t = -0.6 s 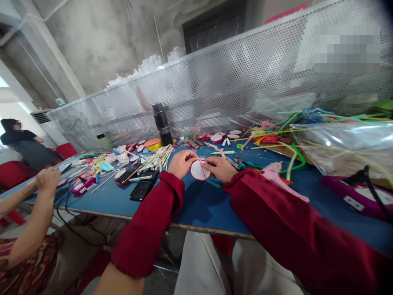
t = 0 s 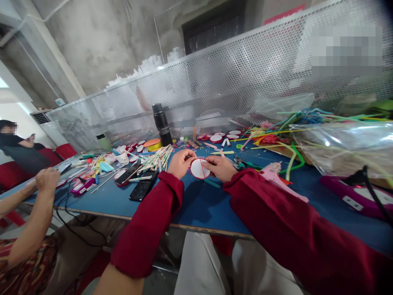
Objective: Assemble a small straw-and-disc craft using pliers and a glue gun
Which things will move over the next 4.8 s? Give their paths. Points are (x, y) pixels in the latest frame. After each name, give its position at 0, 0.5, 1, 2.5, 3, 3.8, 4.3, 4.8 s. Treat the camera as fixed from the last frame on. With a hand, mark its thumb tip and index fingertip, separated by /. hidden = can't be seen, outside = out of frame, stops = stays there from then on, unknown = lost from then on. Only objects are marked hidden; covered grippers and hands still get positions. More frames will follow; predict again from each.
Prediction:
white disc with red rim: (200, 168) (200, 168) (205, 158) (204, 163) (207, 159) (208, 159) (212, 154) hidden
left hand: (195, 158)/(195, 159) (200, 172)/(201, 169) (209, 175)/(204, 175) (203, 157)/(201, 160) (204, 158)/(203, 158) (208, 159)/(203, 163) (215, 167)/(210, 170) (214, 168)/(209, 170)
right hand: (201, 163)/(206, 168) (200, 163)/(204, 167) (207, 154)/(210, 159) (207, 158)/(211, 165) (210, 155)/(213, 161) (210, 155)/(213, 161) (214, 151)/(215, 156) unknown

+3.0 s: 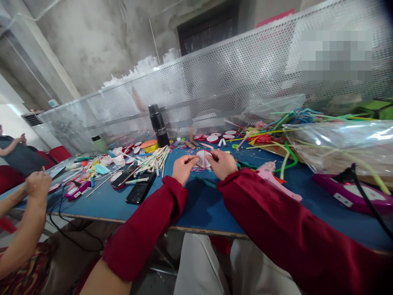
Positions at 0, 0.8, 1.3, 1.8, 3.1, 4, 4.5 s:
left hand: (200, 158)/(200, 159) (204, 160)/(199, 164) (211, 168)/(206, 170) (211, 168)/(206, 170) (211, 174)/(205, 152) (206, 168)/(199, 149) (200, 162)/(196, 154)

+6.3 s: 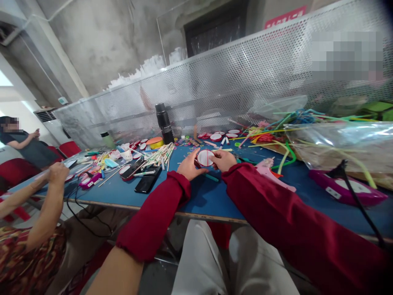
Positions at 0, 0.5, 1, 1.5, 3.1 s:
left hand: (210, 172)/(202, 150) (207, 167)/(203, 151) (207, 167)/(202, 151) (211, 168)/(202, 149) (196, 153)/(194, 161)

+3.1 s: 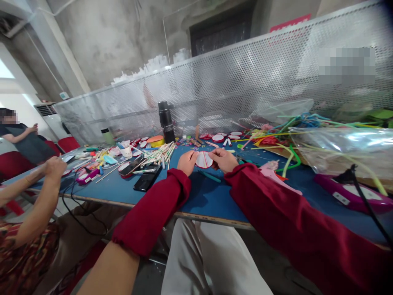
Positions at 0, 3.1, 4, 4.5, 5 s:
white disc with red rim: (204, 160) (197, 183) stops
teal pen-shaped craft tool: (211, 177) (211, 177) (211, 177) (204, 173) (206, 172)
pale flat straw strip: hidden (168, 146) (178, 134) (186, 144) (189, 144)
left hand: (198, 152)/(196, 160) (176, 150)/(177, 152) (177, 140)/(178, 141) (187, 149)/(188, 149) (197, 153)/(192, 150)
right hand: (206, 152)/(210, 158) (220, 142)/(219, 150) (214, 149)/(213, 155) (208, 173)/(210, 175) (210, 174)/(211, 173)

